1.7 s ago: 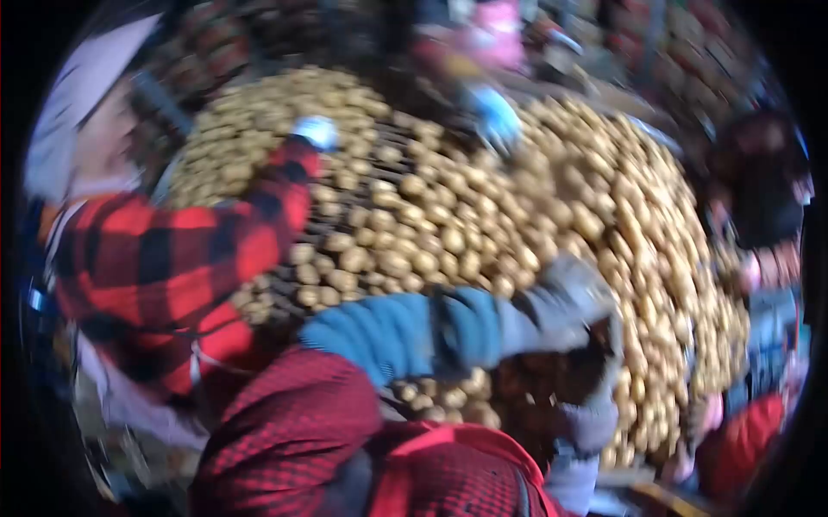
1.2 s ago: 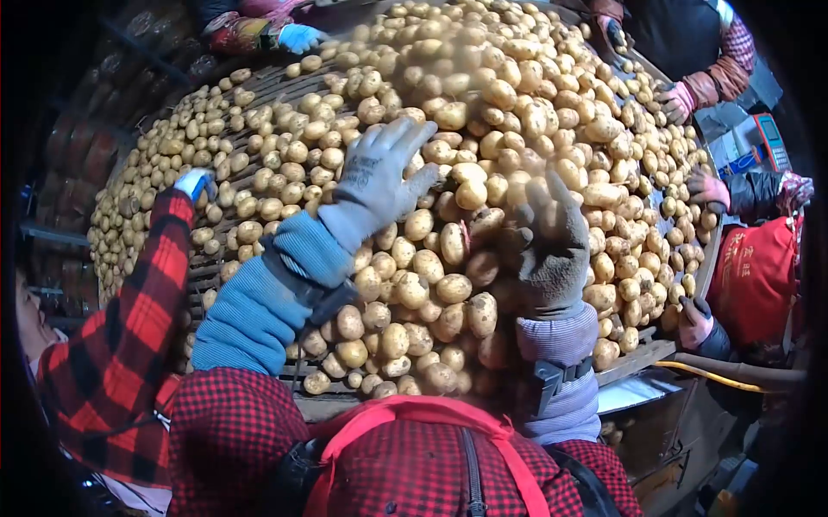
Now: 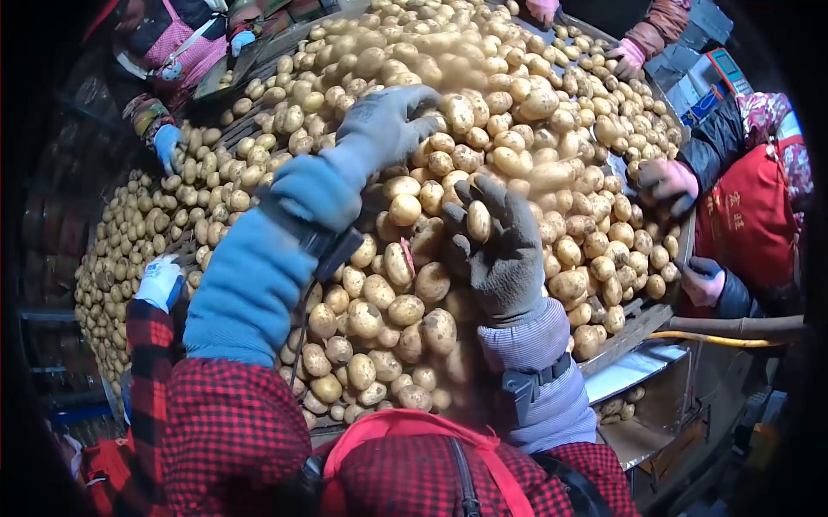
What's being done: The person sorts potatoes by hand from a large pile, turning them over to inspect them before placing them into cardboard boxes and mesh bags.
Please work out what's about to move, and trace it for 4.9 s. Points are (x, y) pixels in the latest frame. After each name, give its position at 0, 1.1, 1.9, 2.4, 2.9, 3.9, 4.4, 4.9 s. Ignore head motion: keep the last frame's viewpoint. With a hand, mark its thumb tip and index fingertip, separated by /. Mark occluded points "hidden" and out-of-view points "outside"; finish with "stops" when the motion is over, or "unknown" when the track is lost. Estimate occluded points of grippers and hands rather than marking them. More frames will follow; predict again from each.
left hand: (442, 127)/(443, 104) (458, 164)/(454, 140) (464, 180)/(458, 125) (408, 339)/(417, 294) (402, 202)/(397, 174) (366, 151)/(365, 114) (330, 232)/(319, 196) (300, 260)/(288, 220)
right hand: (455, 241)/(489, 179) (480, 235)/(517, 181) (468, 239)/(521, 181) (466, 235)/(516, 175) (459, 237)/(506, 178) (480, 239)/(501, 185) (446, 242)/(502, 184) (450, 248)/(507, 186)

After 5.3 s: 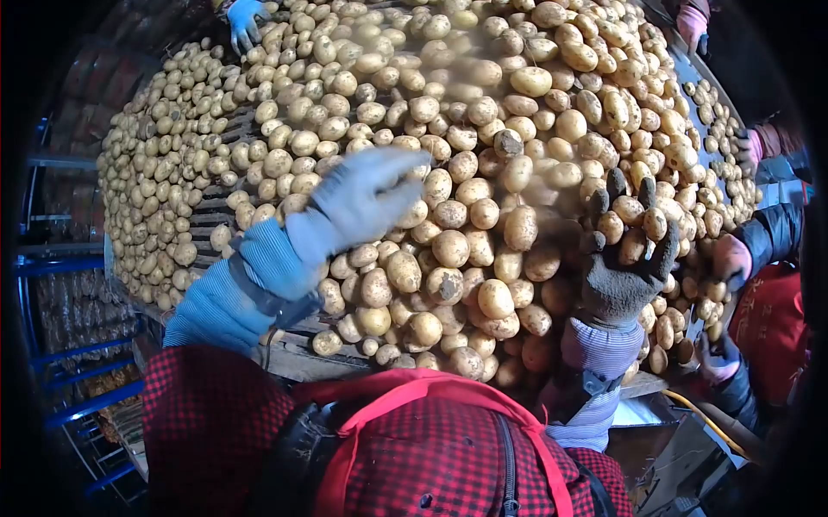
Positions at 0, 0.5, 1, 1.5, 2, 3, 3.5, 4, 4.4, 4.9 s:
first handful of small potatoes: (631, 226) (634, 229) (628, 228) (557, 198) (558, 204) (558, 203) (547, 203) (555, 211) stops
left hand: (418, 193)/(424, 155) (384, 148)/(376, 125) (385, 159)/(387, 138) (478, 172)/(470, 121) (448, 79)/(444, 60) (393, 110)/(396, 95) (478, 129)/(479, 87) (541, 225)/(542, 132) (135, 143)/(201, 92) (364, 104)/(348, 66)
right hand: (590, 236)/(658, 208) (591, 240)/(660, 211) (586, 235)/(658, 208) (550, 207)/(584, 161) (542, 201)/(583, 155) (530, 193)/(589, 148) (538, 212)/(596, 161) (568, 213)/(588, 167) (582, 233)/(610, 182) (573, 208)/(597, 160)

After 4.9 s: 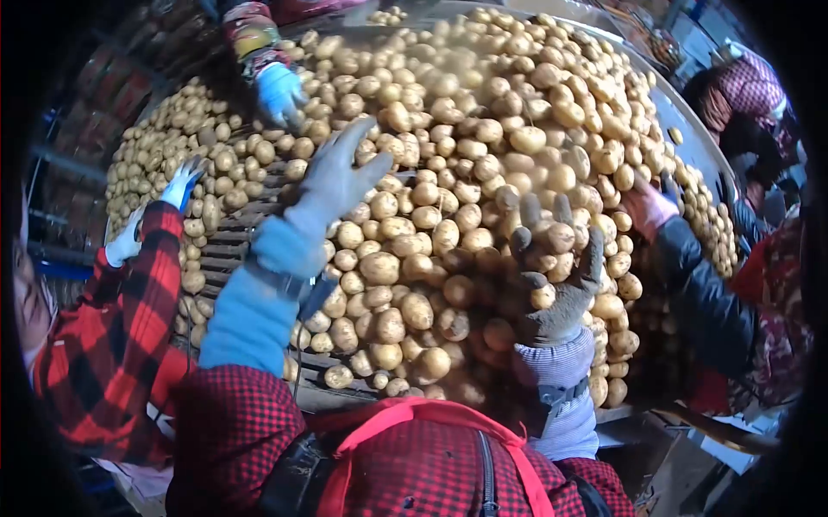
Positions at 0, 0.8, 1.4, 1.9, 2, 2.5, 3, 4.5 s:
first handful of small potatoes: (551, 256) (556, 255) (562, 252) (559, 250) (560, 250) (551, 250) (554, 251) outside
left hand: (387, 158)/(372, 121) (477, 250)/(490, 207) (456, 182)/(451, 147) (422, 164)/(428, 141) (418, 173)/(433, 150) (524, 203)/(537, 153) (569, 222)/(578, 190) (466, 198)/(467, 175)
right hand: (566, 252)/(585, 211) (587, 253)/(587, 207) (562, 256)/(601, 212) (545, 257)/(608, 212) (540, 260)/(606, 212) (532, 262)/(588, 215) (590, 238)/(568, 202) outside

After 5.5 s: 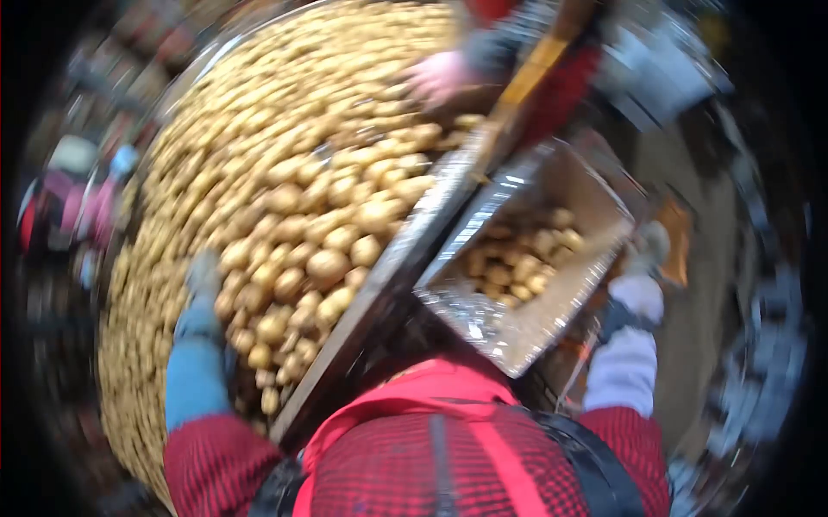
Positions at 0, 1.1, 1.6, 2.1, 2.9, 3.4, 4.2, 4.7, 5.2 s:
left hand: (213, 251)/(213, 253) (248, 277)/(250, 220) (277, 158)/(269, 122) (257, 149)/(247, 104) (262, 365)/(225, 329) (266, 276)/(257, 244) (191, 350)/(169, 341) (241, 334)/(205, 316) (230, 339)/(205, 307)
right hand: (651, 228)/(649, 224) (295, 271)/(274, 215) (291, 164)/(291, 120) (304, 110)/(317, 78) (197, 316)/(186, 301) (222, 241)/(230, 223) (237, 183)/(228, 163) (204, 284)/(192, 271) (239, 255)/(226, 240)

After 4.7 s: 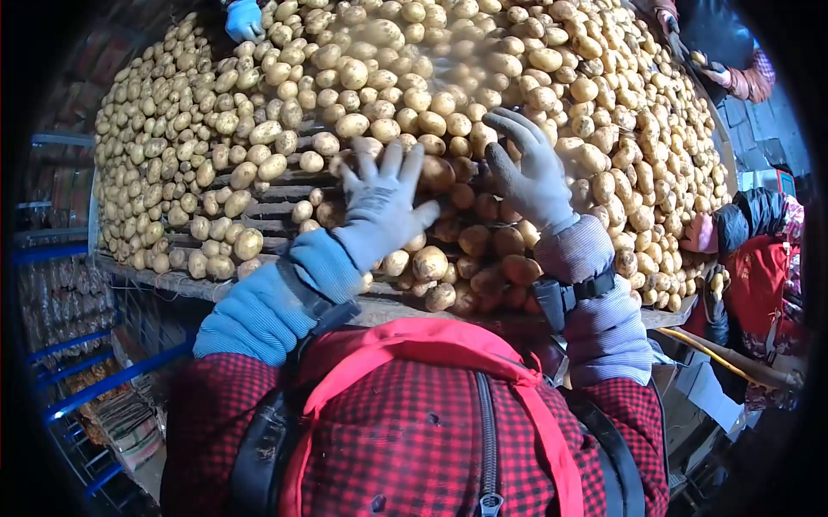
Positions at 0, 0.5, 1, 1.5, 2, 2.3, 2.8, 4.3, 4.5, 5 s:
second handful of small potatoes: hidden hidden hidden hidden hidden hidden hidden (538, 243) (545, 265) (495, 267)
left hand: (426, 208)/(414, 145) (473, 249)/(494, 192) (319, 258)/(301, 190) (330, 236)/(321, 177) (405, 209)/(434, 173) (528, 197)/(557, 151) (317, 163)/(319, 141) (440, 208)/(460, 198) (438, 207)/(461, 198) (481, 240)/(507, 189)
right hand: (489, 149)/(490, 119) (545, 186)/(551, 158) (425, 263)/(409, 228) (434, 278)/(424, 241) (542, 228)/(552, 197) (571, 207)/(584, 179) (501, 232)/(509, 193) (552, 253)/(569, 211) (548, 266)/(574, 234) (514, 244)/(493, 201)

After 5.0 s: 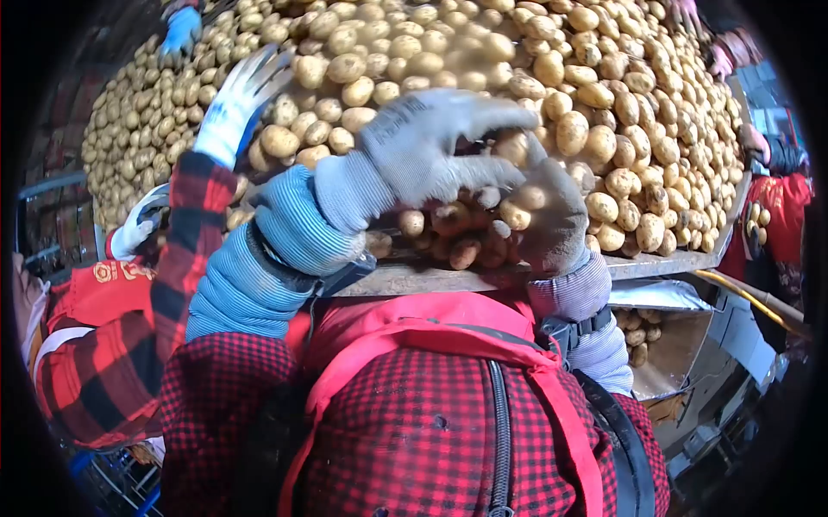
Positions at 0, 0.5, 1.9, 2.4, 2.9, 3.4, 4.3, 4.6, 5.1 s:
second handful of small potatoes: (521, 206) (555, 192) (550, 295) (646, 352) (656, 375) (630, 392) (665, 280) (630, 162) (564, 73)
large round potato: hidden hidden (563, 251) (670, 344) (676, 373) (649, 389) hidden hidden hidden
left hand: (501, 174)/(521, 113) (444, 242)/(454, 207) (560, 294)/(583, 212) (566, 264)/(596, 235) (568, 248)/(588, 224) (568, 243)/(586, 223) (572, 259)/(596, 234) (461, 100)/(449, 51) (453, 90)/(436, 45)
right hand: (539, 177)/(508, 132) (593, 184)/(571, 145) (578, 258)/(554, 258) (668, 359)/(664, 336) (670, 387)/(671, 363) (644, 403)/(645, 384) (693, 285)/(684, 252) (677, 154)/(639, 114) (587, 71)/(579, 36)

